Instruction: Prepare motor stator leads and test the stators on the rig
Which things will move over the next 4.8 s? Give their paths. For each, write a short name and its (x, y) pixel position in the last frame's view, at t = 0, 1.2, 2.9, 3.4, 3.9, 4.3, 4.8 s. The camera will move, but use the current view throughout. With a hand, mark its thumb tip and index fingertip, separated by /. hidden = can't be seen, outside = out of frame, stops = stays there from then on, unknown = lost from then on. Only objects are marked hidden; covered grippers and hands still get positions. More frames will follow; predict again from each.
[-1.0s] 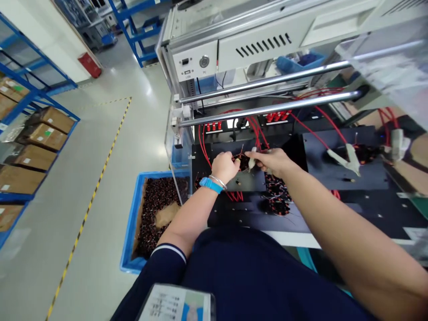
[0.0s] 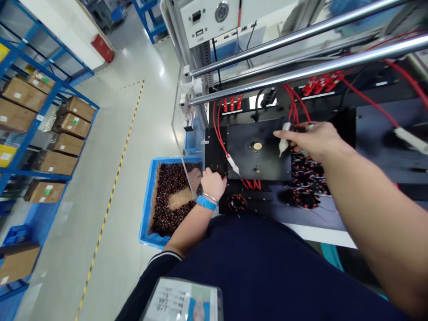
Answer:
black copper-wound motor stator: (214, 174) (260, 147) stops
white test clip with red wires: (284, 139) (280, 137) (275, 141) (275, 141) (275, 141) (276, 144) (271, 143)
white test clip with red wires: hidden (305, 126) hidden hidden (285, 141) (278, 139) (278, 139)
left hand: (227, 178)/(218, 178) (261, 160)/(270, 160) (269, 157)/(269, 160) stops

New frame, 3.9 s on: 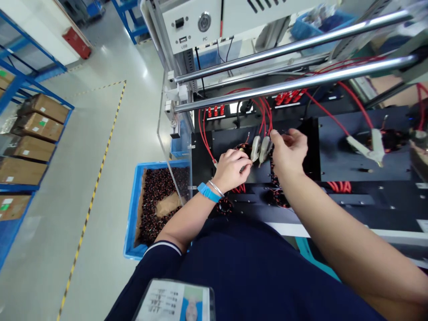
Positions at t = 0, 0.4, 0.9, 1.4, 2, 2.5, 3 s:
left hand: (250, 164)/(251, 165) (253, 165)/(253, 167) (252, 165)/(252, 164) (252, 164)/(252, 166) (247, 175)/(238, 158) (223, 162)/(218, 165) (216, 153)/(206, 154)
right hand: (269, 133)/(276, 136) (252, 145)/(266, 148) (249, 142)/(263, 151) (254, 139)/(262, 146) (252, 145)/(265, 143) (245, 168)/(239, 167) (243, 167)/(235, 167)

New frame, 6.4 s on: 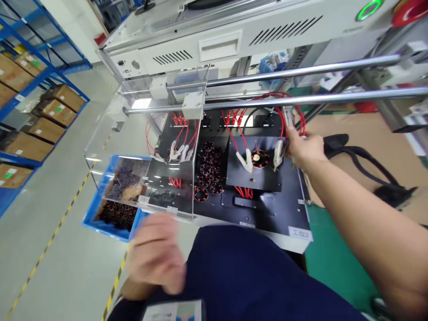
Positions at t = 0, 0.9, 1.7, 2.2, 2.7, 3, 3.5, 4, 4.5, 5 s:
black copper-wound motor stator: hidden hidden hidden (215, 193) (237, 179) (251, 170) (258, 160) (256, 159) stops
white test clip with red wires: (246, 161) (238, 166) (255, 152) (230, 151) (231, 153) (236, 157) (236, 161) (237, 162) (235, 156) (234, 152)
left hand: (171, 259)/(165, 237) (246, 152)/(239, 154) (276, 136)/(261, 132) (241, 129)/(234, 134) (241, 130)/(236, 136) (239, 134)/(236, 139) (232, 145)/(232, 146) (234, 146)/(231, 147) (240, 143)/(234, 152) (246, 142)/(232, 147)

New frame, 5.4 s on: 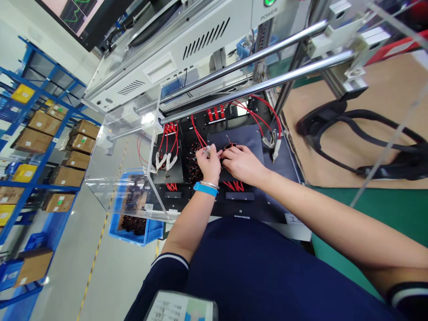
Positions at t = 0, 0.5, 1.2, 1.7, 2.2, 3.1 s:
white test clip with red wires: (269, 142) (269, 142) (258, 146) (249, 150) (245, 149) (250, 144)
white test clip with red wires: (276, 149) (276, 149) hidden hidden hidden (280, 137)
left hand: (214, 141)/(207, 148) (213, 142)/(207, 149) (233, 170)/(239, 166) (241, 168)/(242, 170) (239, 166)/(240, 167) (242, 166)/(241, 166)

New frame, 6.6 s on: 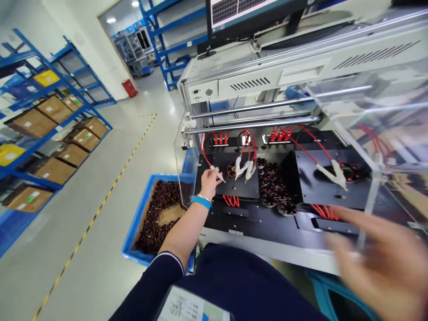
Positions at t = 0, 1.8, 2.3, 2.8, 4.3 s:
black copper-wound motor stator: hidden (262, 197) (253, 180) (234, 170) (235, 166)
white test clip with red wires: (218, 174) (203, 178) stops
white test clip with red wires: (239, 168) (255, 157) (255, 158) (254, 159) (250, 162)
white test clip with red wires: (250, 169) (265, 154) (263, 155) (262, 156) (258, 159)
left hand: (218, 166)/(214, 171) (256, 207)/(259, 204) (257, 188)/(255, 185) (237, 175)/(238, 171) (241, 172)/(238, 175)

